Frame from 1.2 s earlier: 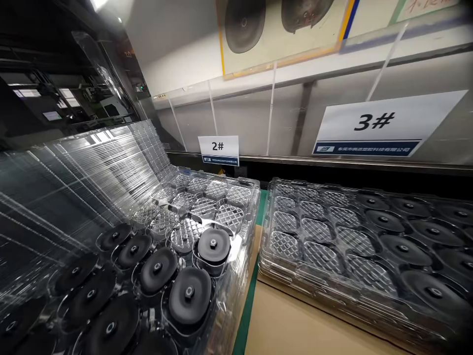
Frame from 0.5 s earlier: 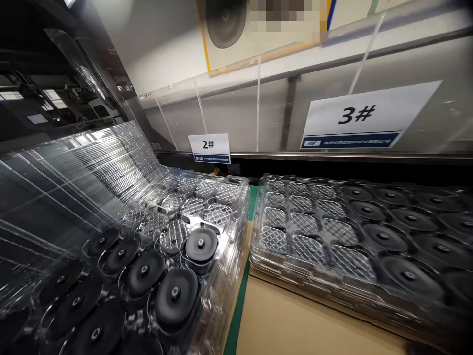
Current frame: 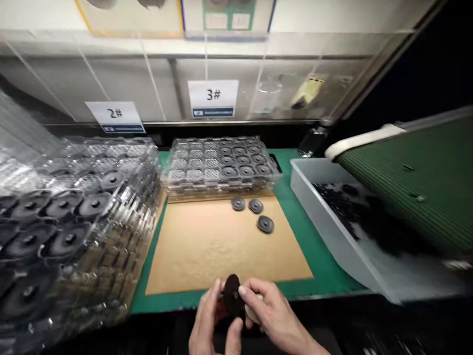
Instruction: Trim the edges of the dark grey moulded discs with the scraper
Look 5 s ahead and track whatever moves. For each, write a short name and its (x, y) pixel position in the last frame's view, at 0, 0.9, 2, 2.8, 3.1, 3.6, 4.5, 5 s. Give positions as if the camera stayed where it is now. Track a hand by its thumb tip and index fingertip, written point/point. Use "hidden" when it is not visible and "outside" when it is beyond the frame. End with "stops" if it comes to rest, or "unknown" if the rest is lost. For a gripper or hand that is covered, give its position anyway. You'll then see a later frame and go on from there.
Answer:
cream wedge-shaped scraper: (251, 314) outside outside outside outside outside outside outside
dark grey moulded disc: (233, 295) outside outside outside outside outside outside outside
left hand: (228, 309)/(216, 281) outside/(268, 347) outside/(279, 339) outside/(279, 337) outside/(269, 347) outside/(267, 331) outside/(279, 333) outside
right hand: (237, 280)/(243, 303) outside/(306, 349) outside outside outside outside outside outside

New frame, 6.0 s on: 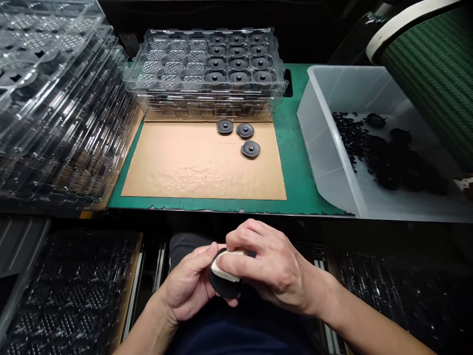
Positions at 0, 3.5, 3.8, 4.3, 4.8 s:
dark grey moulded disc: (225, 275) (197, 42) stops
dark grey moulded disc: (225, 127) (227, 122) (226, 127) (210, 164) (171, 248)
left hand: (219, 240)/(239, 251) (231, 126)/(233, 111) (235, 131)/(234, 127) unknown

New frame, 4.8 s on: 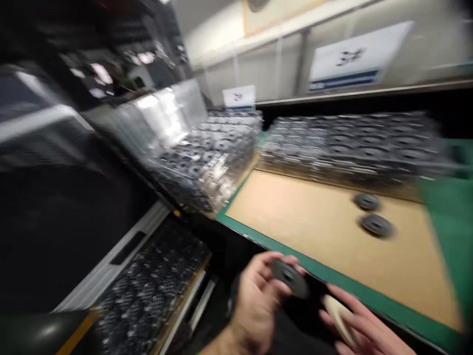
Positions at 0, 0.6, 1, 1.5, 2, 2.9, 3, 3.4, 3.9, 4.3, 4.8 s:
cream wedge-shaped scraper: hidden (359, 323) (353, 326) (349, 330) (356, 325) (355, 324) (348, 317) (346, 318) (345, 322) (347, 334) (350, 331)
dark grey moulded disc: (289, 278) (314, 305) (319, 321) (310, 297) (315, 304) (327, 326) (329, 325) (329, 333) (325, 329) (320, 299) (321, 301)
left hand: (295, 294)/(285, 260) (320, 316)/(302, 271) (300, 290)/(309, 282) (296, 278)/(303, 269) (300, 284)/(308, 275) (316, 295)/(329, 296) (321, 298)/(330, 295) (319, 302)/(333, 307) (317, 300)/(332, 309) (319, 300)/(306, 272) (315, 298)/(309, 274)

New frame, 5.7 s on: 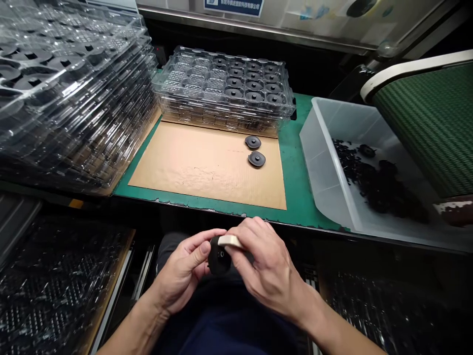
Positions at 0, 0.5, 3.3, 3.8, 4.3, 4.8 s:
cream wedge-shaped scraper: (231, 242) (230, 246) hidden (267, 255) (271, 284) (277, 214)
dark grey moulded disc: (219, 254) (219, 240) (220, 67) stops
dark grey moulded disc: (253, 143) (253, 143) (262, 132) (257, 231) (251, 258) (275, 196)
left hand: (214, 242)/(222, 233) (220, 254)/(212, 221) (260, 144)/(267, 137) (242, 223)/(251, 234) (232, 246)/(246, 265) (237, 202)/(237, 208)
right hand: (233, 243)/(226, 250) (227, 248)/(231, 259) (272, 191)/(263, 197) (258, 226)/(261, 250) (255, 246)/(254, 274) (280, 198)/(278, 211)

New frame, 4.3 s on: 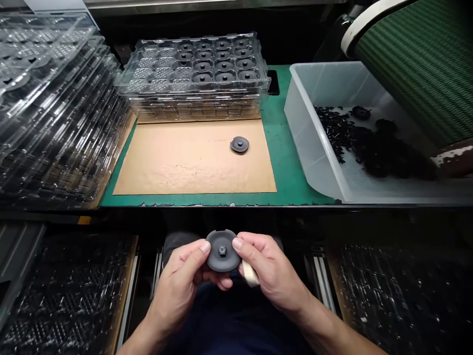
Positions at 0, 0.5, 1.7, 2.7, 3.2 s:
cream wedge-shaped scraper: (250, 273) (263, 199) (266, 224) (241, 270) (245, 271)
dark grey moulded disc: (222, 250) (257, 181) (275, 162) stops
dark grey moulded disc: (239, 145) (239, 145) (244, 229) (220, 246) (222, 247)
left hand: (210, 240)/(228, 257) (215, 195)/(220, 200) (246, 231)/(254, 190) (223, 264)/(218, 220) (224, 267)/(218, 220)
right hand: (230, 237)/(236, 265) (264, 183)/(264, 196) (253, 211)/(255, 219) (225, 231)/(230, 256) (227, 232)/(233, 258)

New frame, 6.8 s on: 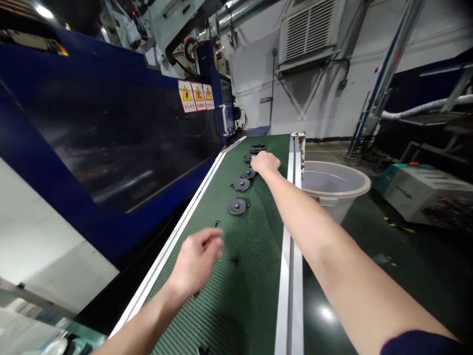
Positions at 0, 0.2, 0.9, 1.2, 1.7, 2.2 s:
dark grey moulded disc: (248, 174) (248, 174) outside outside hidden hidden
dark grey moulded disc: (250, 158) (250, 158) outside outside hidden hidden
left hand: (220, 235)/(223, 234) (233, 198)/(230, 198) unknown

